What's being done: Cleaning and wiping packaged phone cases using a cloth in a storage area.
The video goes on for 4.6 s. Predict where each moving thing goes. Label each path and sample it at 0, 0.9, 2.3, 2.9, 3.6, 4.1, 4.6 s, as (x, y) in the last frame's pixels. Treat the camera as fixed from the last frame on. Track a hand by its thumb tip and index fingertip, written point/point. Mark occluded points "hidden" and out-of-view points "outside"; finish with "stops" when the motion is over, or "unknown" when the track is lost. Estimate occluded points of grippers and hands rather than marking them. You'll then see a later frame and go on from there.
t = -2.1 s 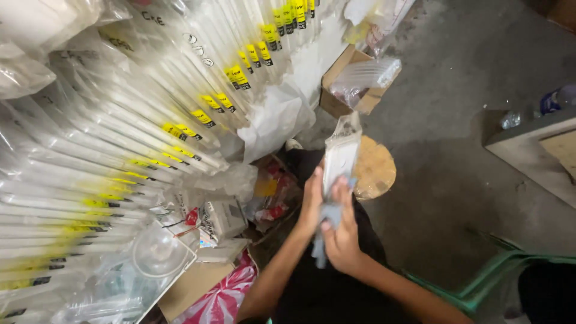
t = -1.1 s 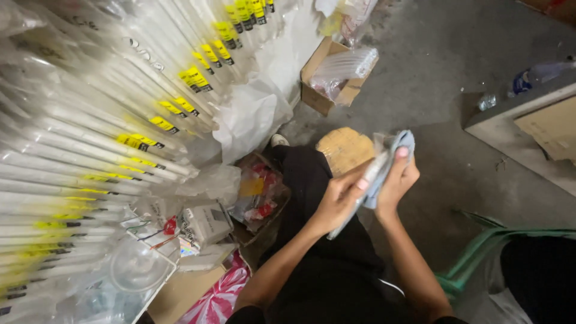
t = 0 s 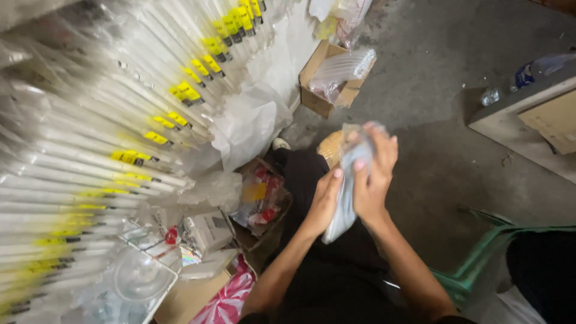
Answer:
white phone case in clear plastic bag: (346, 187) (344, 190) (334, 191) (328, 187) (321, 186) (330, 198) (331, 201)
light blue-gray cloth: (358, 162) (360, 153) (339, 152) (339, 154) (315, 177) (330, 170) (334, 162)
left hand: (340, 176)/(356, 165) (341, 175)/(356, 165) (341, 191)/(341, 165) (301, 169)/(330, 152) (286, 165)/(317, 158) (302, 170)/(330, 167) (314, 175)/(339, 176)
right hand: (358, 164)/(354, 139) (359, 158)/(376, 121) (335, 171)/(331, 151) (337, 170)/(333, 141) (301, 200)/(300, 176) (318, 192)/(317, 168) (323, 185)/(330, 155)

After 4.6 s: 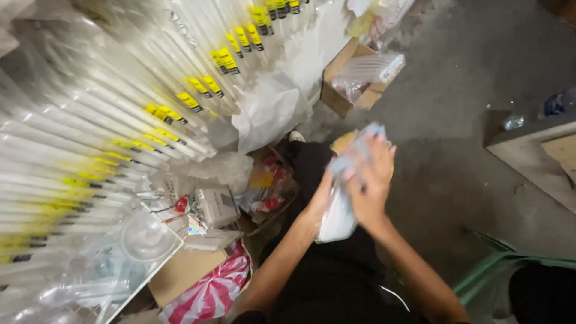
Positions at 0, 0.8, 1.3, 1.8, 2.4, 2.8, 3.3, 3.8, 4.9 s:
white phone case in clear plastic bag: (345, 193) (341, 167) (340, 173) (335, 176) (358, 197) (352, 181) (341, 179) (341, 186) (339, 171)
light blue-gray cloth: (356, 153) (328, 192) (346, 190) (352, 196) (375, 150) (358, 176) (349, 150) (362, 155) (312, 221)
left hand: (331, 165)/(356, 170) (302, 148)/(338, 153) (319, 150)/(342, 153) (316, 158)/(336, 160) (348, 166)/(372, 174) (344, 168)/(351, 156) (329, 154)/(346, 155) (333, 166)/(343, 164) (336, 146)/(345, 150)
right hand: (341, 174)/(353, 145) (321, 202)/(323, 176) (346, 188)/(358, 161) (356, 189)/(365, 170) (368, 158)/(373, 134) (353, 181)/(359, 166) (345, 145)/(354, 143) (357, 150)/(367, 138) (314, 209)/(314, 206)

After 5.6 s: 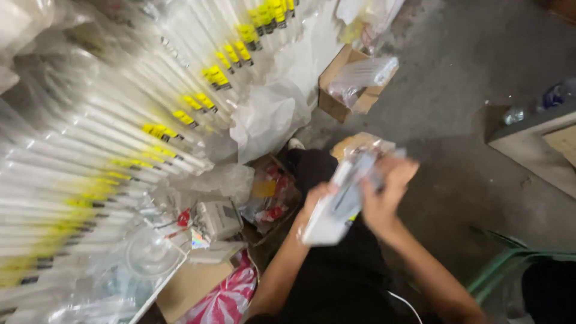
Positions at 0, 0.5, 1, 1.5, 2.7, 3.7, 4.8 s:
white phone case in clear plastic bag: (342, 193) (339, 196) (344, 198) (350, 200) (354, 203) (347, 206) (332, 191)
light blue-gray cloth: (360, 183) (362, 189) (360, 179) (366, 178) (368, 169) (348, 193) (328, 236)
left hand: (332, 186)/(345, 186) (333, 188)/(350, 191) (341, 178)/(357, 185) (344, 177)/(349, 184) (344, 177)/(359, 179) (346, 178)/(350, 178) (335, 171)/(341, 170)
right hand: (356, 176)/(381, 161) (365, 174)/(377, 170) (368, 171)/(387, 154) (374, 172)/(392, 158) (374, 159)/(378, 144) (343, 195)/(343, 185) (323, 233)/(320, 227)

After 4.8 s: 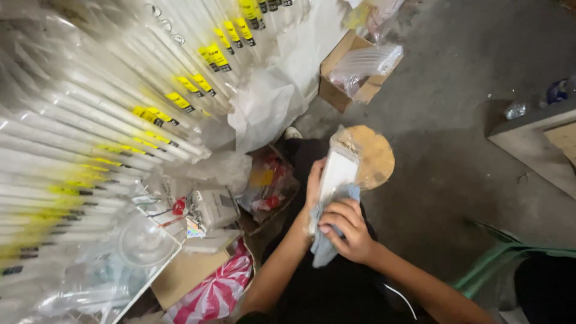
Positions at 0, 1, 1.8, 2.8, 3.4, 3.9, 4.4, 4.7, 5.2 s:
white phone case in clear plastic bag: (335, 180) (333, 175) (336, 165) (332, 154) (344, 151) (378, 181) (378, 174) (360, 170) (370, 163)
light blue-gray cloth: (329, 227) (350, 211) (386, 191) (368, 195) (381, 184) (412, 181) (381, 193) (363, 212) (364, 219)
left hand: (339, 160)/(345, 159) (350, 165)/(325, 151) (330, 144)/(312, 138) (338, 160)/(317, 152) (348, 164)/(332, 157) (397, 180)/(383, 161) (372, 149)/(362, 152) (354, 144)/(347, 147) (362, 160)/(369, 135)
right hand: (324, 223)/(321, 217) (357, 196)/(359, 186) (384, 194)/(395, 175) (373, 185)/(372, 175) (377, 172)/(382, 170) (407, 184)/(410, 170) (375, 182)/(383, 184) (359, 201)/(368, 209) (376, 198)/(371, 202)

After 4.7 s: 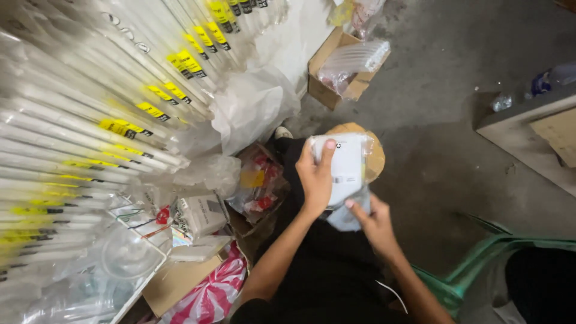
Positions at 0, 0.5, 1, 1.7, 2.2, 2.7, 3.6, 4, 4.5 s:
white phone case in clear plastic bag: (344, 171) (353, 164) (360, 171) (345, 160) (355, 177) (360, 187) (379, 187) (354, 208) (343, 201)
light blue-gray cloth: (349, 212) (351, 219) (365, 166) (332, 186) (360, 161) (373, 163) (358, 164) (375, 166) (336, 212)
left hand: (337, 146)/(330, 148) (344, 162)/(352, 136) (353, 172)/(358, 141) (327, 167)/(341, 168) (343, 175)/(351, 163) (344, 180)/(352, 159) (361, 227)/(370, 184) (346, 196)/(361, 197) (330, 183)/(344, 177)
right hand: (345, 202)/(354, 210) (361, 198)/(358, 202) (351, 186)/(363, 152) (337, 191)/(331, 167) (364, 172)/(373, 144) (370, 171)/(383, 142) (381, 175)/(368, 158) (373, 157)/(380, 143) (327, 242)/(317, 215)

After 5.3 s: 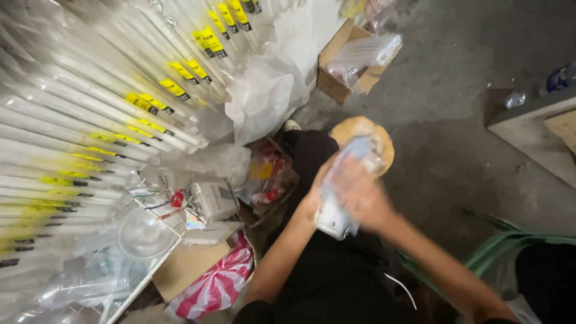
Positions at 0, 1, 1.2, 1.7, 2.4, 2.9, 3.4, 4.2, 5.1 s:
white phone case in clear plastic bag: (347, 191) (347, 176) (343, 180) (346, 188) (350, 189) (345, 195) (336, 193) (333, 207) (335, 193)
light blue-gray cloth: (347, 173) (335, 193) (370, 143) (370, 153) (372, 144) (357, 164) (353, 146) (362, 163) (360, 154)
left hand: (339, 151)/(342, 159) (339, 165)/(347, 155) (341, 151)/(356, 153) (355, 155)/(361, 141) (350, 157)/(367, 164) (334, 156)/(348, 160) (338, 165)/(344, 157) (343, 185)/(345, 161) (330, 160)/(345, 163)
right hand: (339, 196)/(331, 182) (330, 203)/(325, 182) (352, 164)/(361, 135) (364, 170)/(377, 138) (357, 169)/(373, 133) (355, 167)/(358, 136) (342, 188)/(335, 154) (345, 200)/(358, 171) (350, 173)/(363, 141)

